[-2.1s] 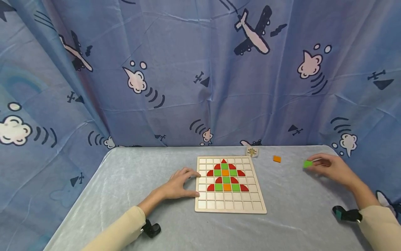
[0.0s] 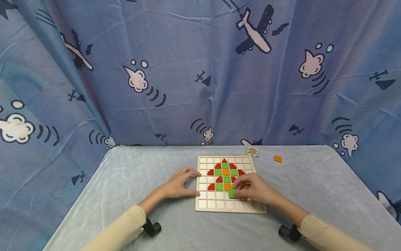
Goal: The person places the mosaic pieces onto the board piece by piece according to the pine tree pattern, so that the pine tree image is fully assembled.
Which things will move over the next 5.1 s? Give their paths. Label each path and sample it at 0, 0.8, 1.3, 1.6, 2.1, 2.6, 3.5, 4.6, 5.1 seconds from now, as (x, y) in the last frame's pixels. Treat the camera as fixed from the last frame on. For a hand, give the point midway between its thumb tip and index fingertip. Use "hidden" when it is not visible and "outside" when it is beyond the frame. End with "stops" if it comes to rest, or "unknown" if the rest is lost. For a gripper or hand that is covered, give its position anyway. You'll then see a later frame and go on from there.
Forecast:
right hand: (240, 192) (236, 194) (255, 186) (270, 178) (283, 169) (287, 163) (283, 160) stops

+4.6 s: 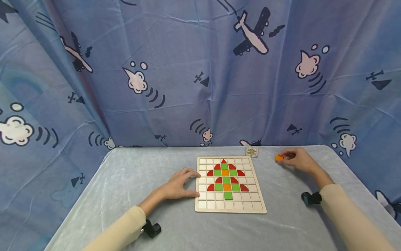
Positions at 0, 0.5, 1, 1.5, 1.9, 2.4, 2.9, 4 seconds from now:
orange square mosaic tile: (279, 158) (278, 158) (275, 164) (264, 169) (254, 178) (244, 188) (236, 197) (230, 205)
right hand: (284, 159) (284, 159) (280, 164) (270, 169) (262, 177) (252, 186) (243, 195) (237, 203)

